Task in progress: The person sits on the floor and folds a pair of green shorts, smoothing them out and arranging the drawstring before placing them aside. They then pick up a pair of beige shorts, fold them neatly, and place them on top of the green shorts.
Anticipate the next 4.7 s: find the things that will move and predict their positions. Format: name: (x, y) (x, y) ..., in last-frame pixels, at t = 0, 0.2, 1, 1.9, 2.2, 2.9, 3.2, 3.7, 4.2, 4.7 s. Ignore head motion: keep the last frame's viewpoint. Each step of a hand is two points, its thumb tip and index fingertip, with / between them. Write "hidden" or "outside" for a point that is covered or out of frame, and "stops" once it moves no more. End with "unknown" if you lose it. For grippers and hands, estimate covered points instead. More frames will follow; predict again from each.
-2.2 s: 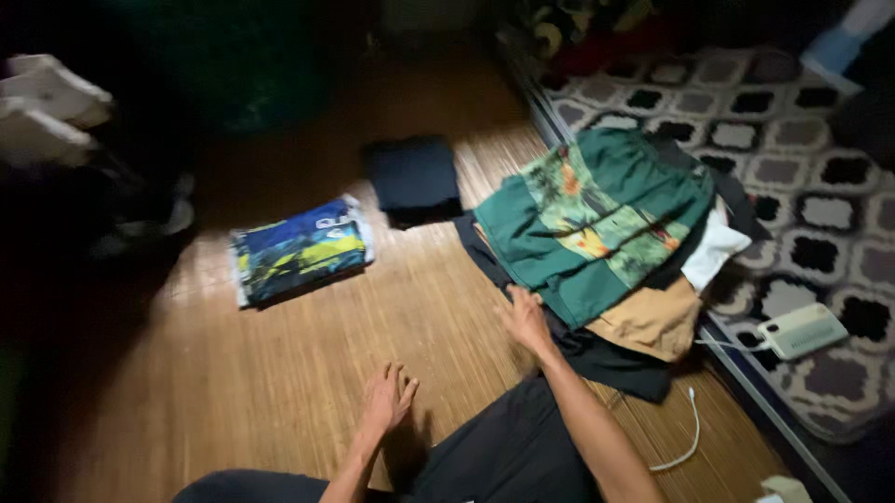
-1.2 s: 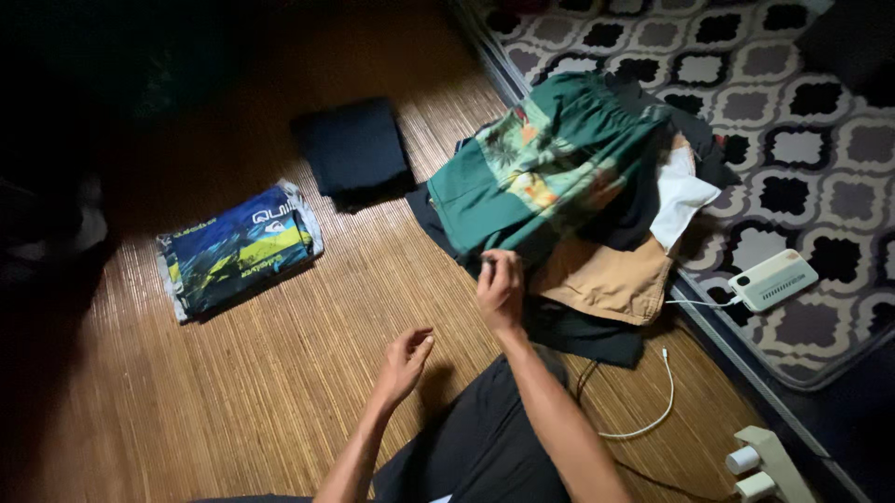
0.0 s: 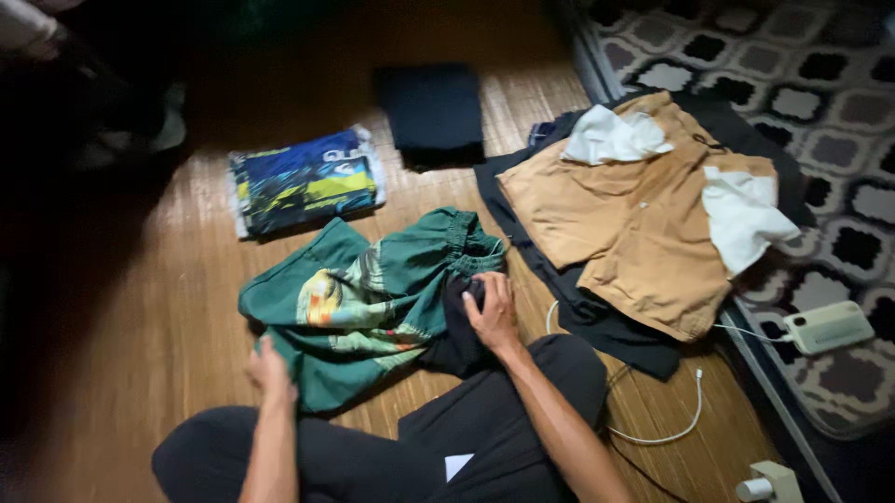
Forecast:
green shorts with floral band: (375, 305) (367, 306) (339, 317) stops
left hand: (266, 332)/(268, 334) (294, 330)/(246, 340) (386, 335)/(406, 346) (378, 333)/(395, 334) (377, 331)/(392, 335) (395, 339)/(393, 346) (388, 335)/(388, 338) (386, 336)/(385, 338) (389, 339)/(390, 343) (390, 339)/(393, 340)
right hand: (467, 294)/(477, 277) (463, 296)/(472, 276) (401, 354)/(393, 336) (396, 348)/(397, 327) (409, 336)/(412, 331) (428, 279)/(426, 286) (429, 286)/(427, 294) (502, 242)/(496, 250) (439, 281)/(445, 255) (414, 317)/(416, 318)

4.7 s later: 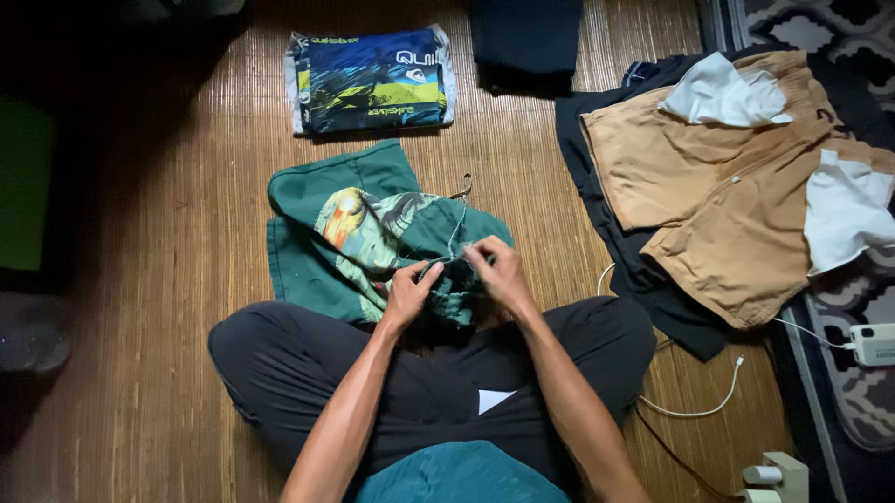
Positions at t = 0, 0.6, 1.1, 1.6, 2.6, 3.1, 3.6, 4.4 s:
right hand: (470, 251)/(471, 251) (531, 190)/(543, 188) (456, 265)/(459, 259) (459, 269)/(463, 263) (467, 272)/(470, 270) (460, 269)/(468, 270) (457, 267)/(463, 264) (447, 280)/(453, 274)

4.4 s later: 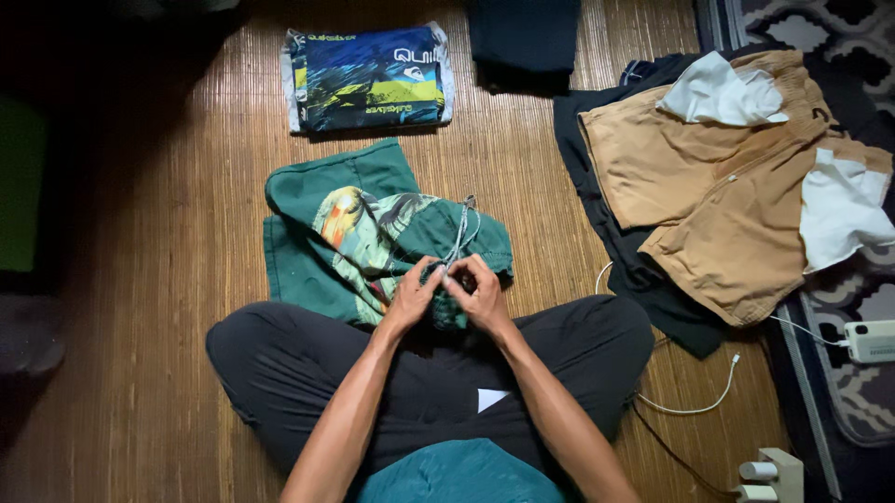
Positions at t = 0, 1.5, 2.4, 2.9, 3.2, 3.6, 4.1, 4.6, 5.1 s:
green shorts with floral band: (385, 235) (385, 234) (423, 232) (459, 225) (471, 203) (477, 211) (458, 214) (509, 115) (495, 246)
left hand: (440, 270)/(439, 265) (431, 268)/(434, 265) (351, 243)/(359, 216) (331, 165)/(337, 134) (339, 129)/(343, 107) (375, 183)/(378, 140) (295, 154)/(307, 126) (327, 5)/outside (477, 273)/(471, 267)
right hand: (447, 280)/(453, 273) (506, 253)/(522, 236) (562, 229)/(565, 204) (658, 182)/(657, 160) (663, 168)/(659, 139) (651, 165)/(656, 142) (656, 185)/(658, 169) (764, 62)/(775, 45) (592, 266)/(608, 239)

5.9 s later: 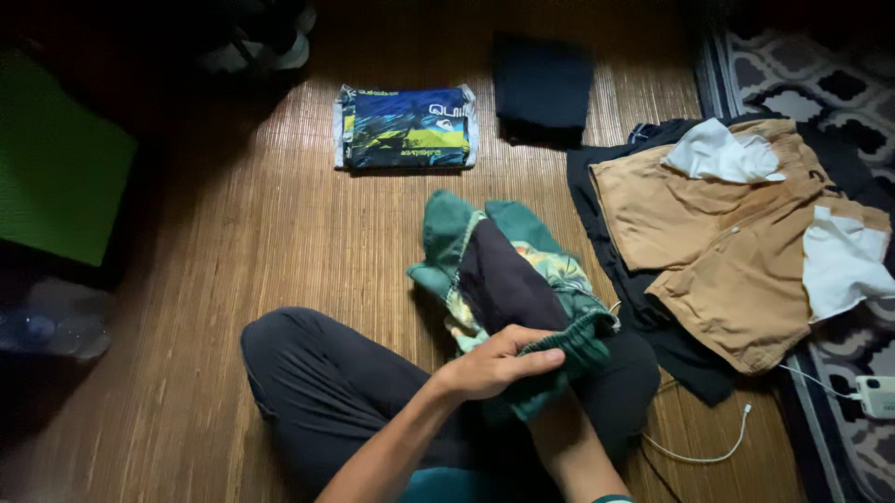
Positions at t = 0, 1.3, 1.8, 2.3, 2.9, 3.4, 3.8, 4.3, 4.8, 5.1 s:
green shorts with floral band: (515, 286) (485, 262) (481, 248) (459, 264) (478, 280) (488, 288) (516, 281) (469, 268) (488, 253) (508, 269)
left hand: (559, 359)/(579, 360) (379, 228)/(363, 228) (468, 249)/(471, 273) (426, 267)/(436, 270) (359, 220)/(378, 225) (570, 332)/(573, 303) (576, 331)/(579, 321) (371, 203)/(380, 206) (445, 229)/(457, 216) (501, 260)/(510, 233)
right hand: (489, 265)/(486, 264) (605, 242)/(624, 241) (491, 260)/(494, 237) (469, 279)/(469, 272) (600, 238)/(599, 234) (475, 276)/(471, 275) (465, 275)/(460, 276) (562, 251)/(553, 257) (600, 245)/(607, 232) (528, 249)/(534, 223)

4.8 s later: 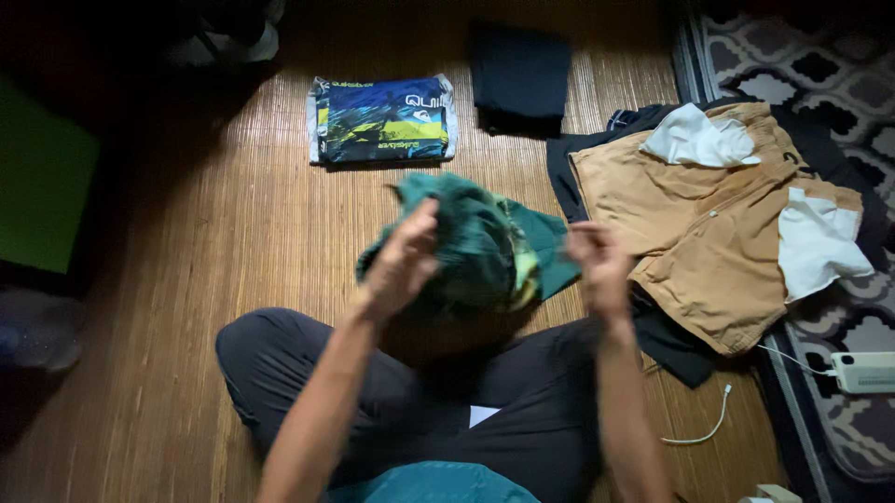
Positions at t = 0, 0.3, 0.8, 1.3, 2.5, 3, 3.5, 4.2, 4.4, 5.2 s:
green shorts with floral band: (468, 251) (487, 268) (497, 257) (489, 274) (483, 279) (477, 276) (472, 268) (477, 234) (484, 236) (497, 171)
left hand: (422, 229)/(436, 214) (479, 259)/(490, 231) (407, 260)/(410, 251) (450, 245)/(472, 242) (459, 277)/(454, 251) (360, 207)/(352, 191) (496, 315)/(439, 275) (415, 219)/(411, 215) (408, 179)/(413, 171) (365, 70)/(362, 58)
right hand: (581, 241)/(588, 228) (507, 247)/(513, 221) (630, 215)/(623, 209) (515, 278)/(528, 243) (500, 240)/(498, 231) (525, 234)/(519, 233) (498, 221)/(493, 224) (609, 177)/(620, 173) (615, 168)/(618, 158) (630, 139)/(647, 112)

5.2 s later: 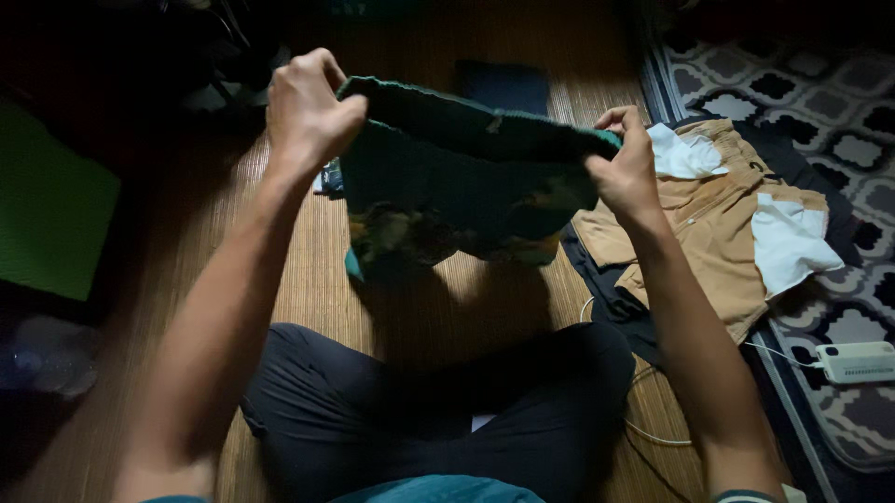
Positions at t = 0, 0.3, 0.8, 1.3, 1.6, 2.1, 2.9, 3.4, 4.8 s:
green shorts with floral band: (468, 182) (455, 175) (474, 183) (483, 159) (488, 151) (484, 225) (449, 292) (454, 294) (479, 179)
left hand: (344, 101)/(341, 91) (302, 74)/(312, 60) (383, 104)/(353, 70) (334, 44)/(335, 49) (311, 30)/(323, 16) (407, 187)/(397, 131) (436, 233)/(442, 248) (445, 235)/(443, 227) (299, 96)/(296, 66)
right hand: (585, 146)/(596, 121) (600, 164)/(589, 143) (614, 164)/(617, 151) (655, 120)/(673, 126) (690, 92)/(689, 111) (579, 131)/(576, 148) (445, 242)/(465, 241) (472, 232)/(479, 232) (659, 119)/(674, 121)

